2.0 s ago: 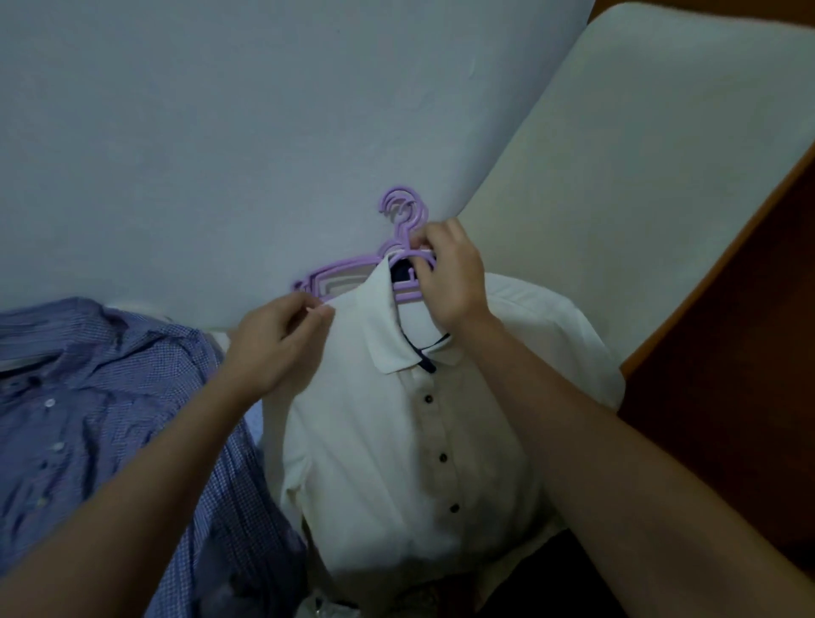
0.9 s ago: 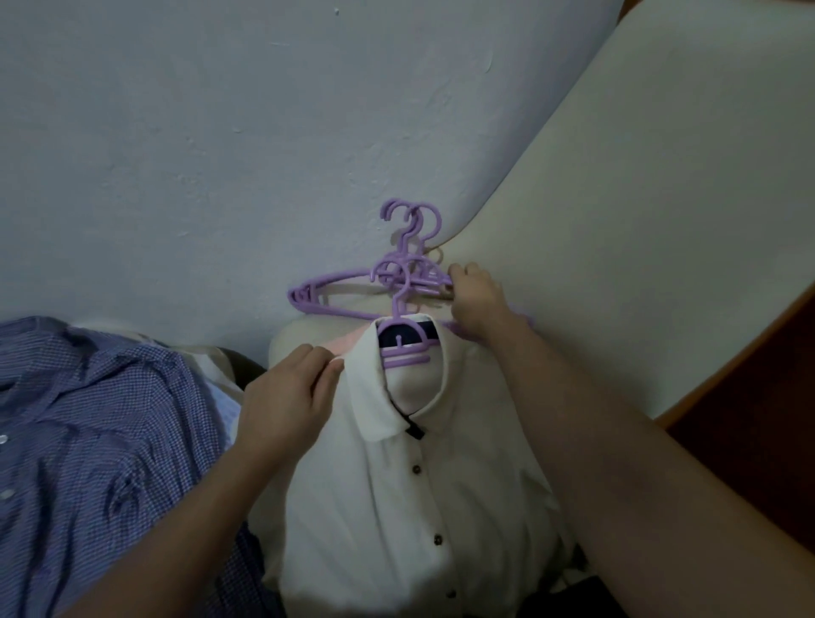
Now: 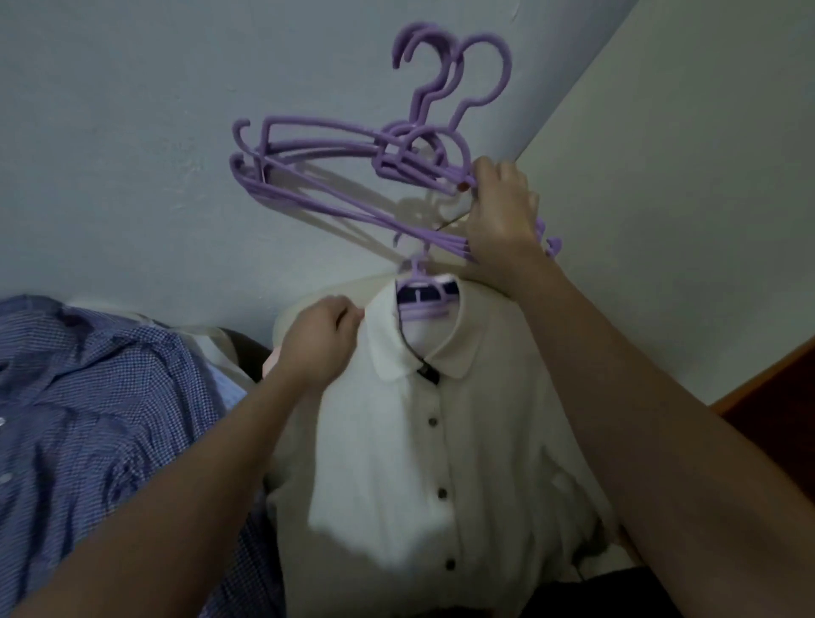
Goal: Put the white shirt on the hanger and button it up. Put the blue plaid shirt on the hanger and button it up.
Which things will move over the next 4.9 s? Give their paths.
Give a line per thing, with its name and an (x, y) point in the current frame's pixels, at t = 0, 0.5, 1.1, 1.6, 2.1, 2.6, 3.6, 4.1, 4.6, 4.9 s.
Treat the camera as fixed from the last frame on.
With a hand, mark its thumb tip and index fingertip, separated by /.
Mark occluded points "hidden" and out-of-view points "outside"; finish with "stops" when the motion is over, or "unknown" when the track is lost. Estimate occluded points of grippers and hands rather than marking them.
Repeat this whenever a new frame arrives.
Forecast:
white shirt: (433, 459) (435, 434) (434, 445) stops
bunch of purple hangers: (414, 166) (429, 180) (424, 250) (419, 254) stops
left hand: (355, 307)/(350, 328) (369, 295)/(363, 310) (406, 333)/(389, 303) (406, 333)/(383, 306) (407, 393)/(403, 357) (320, 452)/(317, 392) (12, 484)/outside (16, 486)/outside stops
right hand: (487, 197)/(475, 173) (494, 210)/(486, 200) (479, 260)/(467, 248) (465, 260)/(462, 250) (470, 361)/(474, 347) (455, 379)/(469, 392) (275, 326)/(281, 305) (336, 307)/(332, 299) (332, 300)/(329, 292) (333, 281)/(325, 276)

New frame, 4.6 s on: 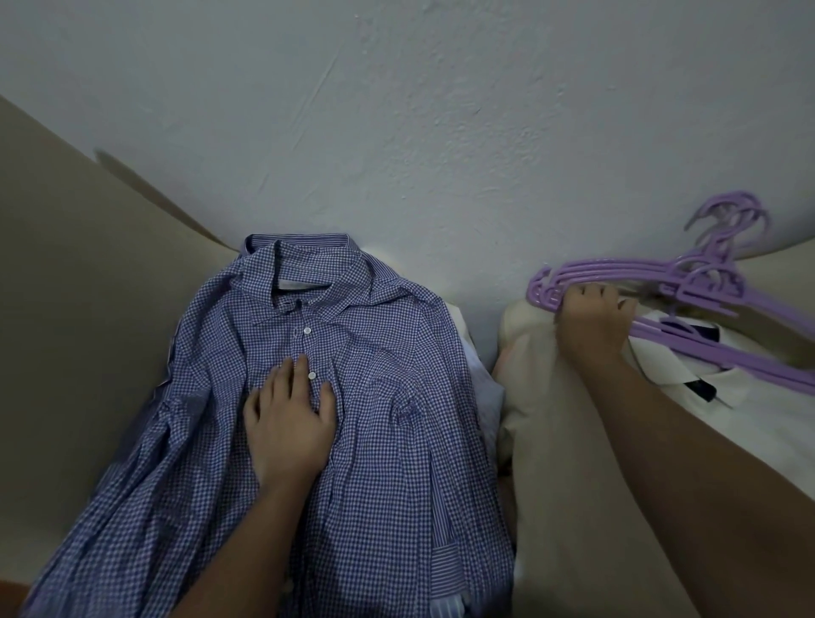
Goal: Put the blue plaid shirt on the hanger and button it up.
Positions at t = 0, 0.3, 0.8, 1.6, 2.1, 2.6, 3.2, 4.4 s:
purple hanger: hidden (696, 280) (594, 217) (404, 251) (441, 256) (391, 253) (289, 235) (292, 261)
blue plaid shirt: (331, 440) (331, 440) (331, 440) (331, 440) (343, 420) (327, 422) (309, 430) (313, 428)
left hand: (326, 384)/(299, 358) (326, 385)/(299, 358) (307, 321)/(314, 325) (199, 319)/(225, 331) (271, 293)/(258, 320) (217, 240)/(212, 240) (256, 213)/(249, 207) (256, 248)/(268, 243)
right hand: (582, 307)/(584, 299) (593, 290)/(587, 283) (456, 310)/(436, 280) (445, 220)/(472, 230) (475, 244)/(485, 272) (421, 241)/(429, 264) (317, 222)/(337, 253) (419, 271)/(410, 271)

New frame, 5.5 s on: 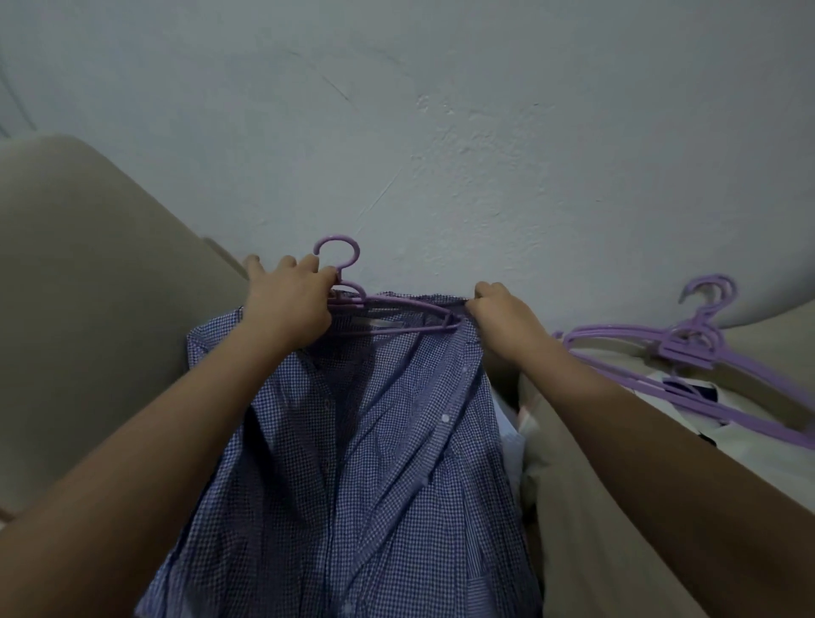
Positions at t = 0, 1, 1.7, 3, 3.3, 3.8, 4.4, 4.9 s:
purple hanger: (344, 303) (360, 326) (354, 335) stops
blue plaid shirt: (357, 459) (362, 451) (364, 455) (363, 462) (365, 462) (371, 467) (375, 450) (369, 441)
left hand: (313, 297)/(326, 278) (344, 343)/(321, 318) (343, 348)/(344, 369) (353, 371)/(348, 387) (349, 372)/(339, 388) (362, 379)/(361, 391) (356, 374)/(354, 395) (358, 372)/(359, 392)
right hand: (477, 320)/(473, 318) (390, 341)/(402, 330) (369, 339)/(363, 350) (365, 319)/(372, 323) (370, 324)/(374, 329) (368, 372)/(375, 380) (364, 372)/(372, 376) (368, 369)/(370, 366)

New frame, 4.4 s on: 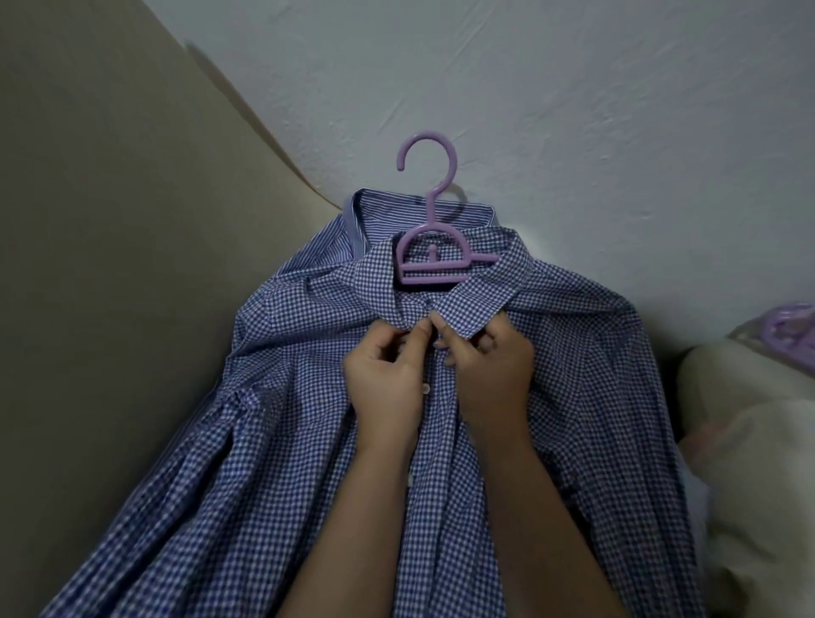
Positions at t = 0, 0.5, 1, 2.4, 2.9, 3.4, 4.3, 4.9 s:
blue plaid shirt: (433, 440) (424, 421) (424, 425) (439, 425) (440, 419) (442, 415) (440, 426) (440, 423)
left hand: (421, 321)/(413, 354) (425, 320)/(422, 353) (425, 329)/(436, 331) (435, 315)/(445, 320) (416, 317)/(420, 309) (433, 323)/(436, 327) (445, 321)/(431, 326) (439, 339)/(442, 336)
right hand: (436, 321)/(448, 329) (444, 318)/(447, 313) (449, 315)/(453, 308) (461, 310)/(452, 313) (479, 314)/(476, 299) (517, 272)/(481, 278) (455, 328)/(469, 341) (441, 333)/(445, 326)

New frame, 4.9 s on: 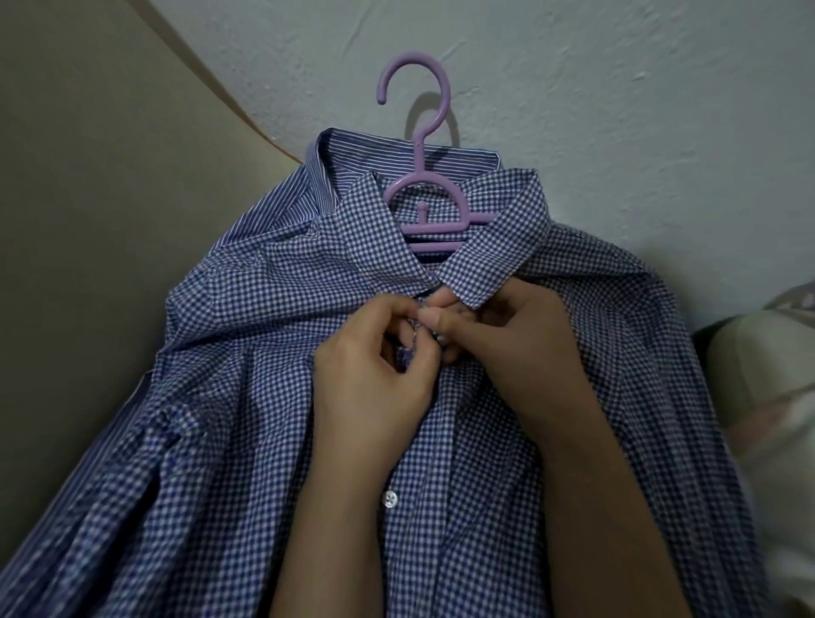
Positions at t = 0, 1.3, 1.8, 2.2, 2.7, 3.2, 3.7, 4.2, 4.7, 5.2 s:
left hand: (429, 322)/(432, 318) (417, 308)/(405, 294) (417, 302)/(409, 289) (419, 305)/(407, 292) (405, 302)/(406, 288) (423, 314)/(408, 290) (420, 307)/(397, 286) (437, 311)/(397, 281) (425, 314)/(391, 285) (411, 310)/(396, 293)
right hand: (431, 314)/(435, 305) (435, 305)/(440, 311) (438, 292)/(441, 313) (436, 297)/(451, 324) (441, 294)/(466, 328) stops

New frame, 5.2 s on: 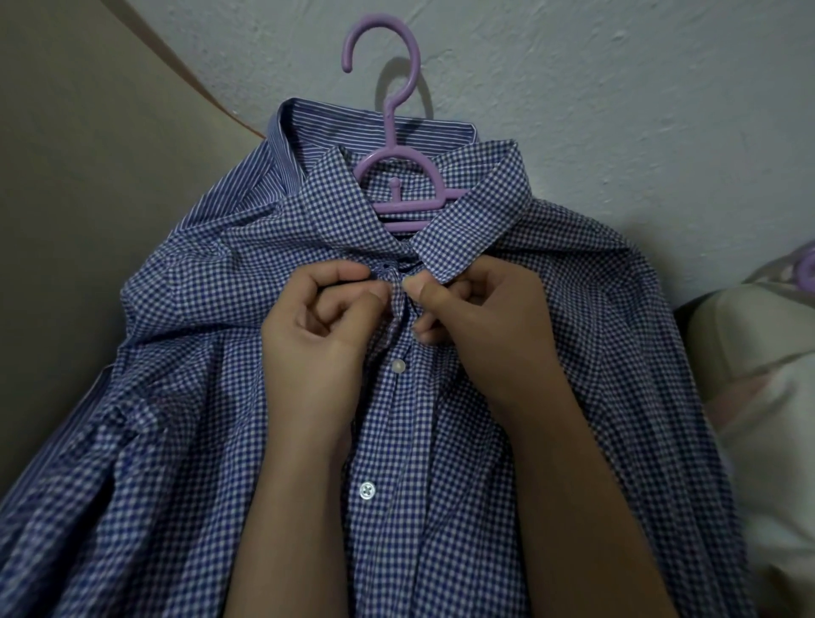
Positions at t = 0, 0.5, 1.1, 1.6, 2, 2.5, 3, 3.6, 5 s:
left hand: (385, 292)/(369, 275) (399, 294)/(374, 268) (403, 288)/(369, 251) (407, 284)/(368, 249) (421, 287)/(388, 249) (399, 283)/(403, 280) (388, 282)/(395, 277) (398, 295)/(392, 280) (402, 283)/(394, 277)
right hand: (416, 277)/(439, 307) (419, 277)/(424, 308) (418, 275)/(432, 310) (405, 274)/(430, 318) (426, 274)/(433, 310) (423, 272)/(438, 312) (413, 282)/(425, 312) (427, 272)/(424, 279) (413, 276)/(437, 309)

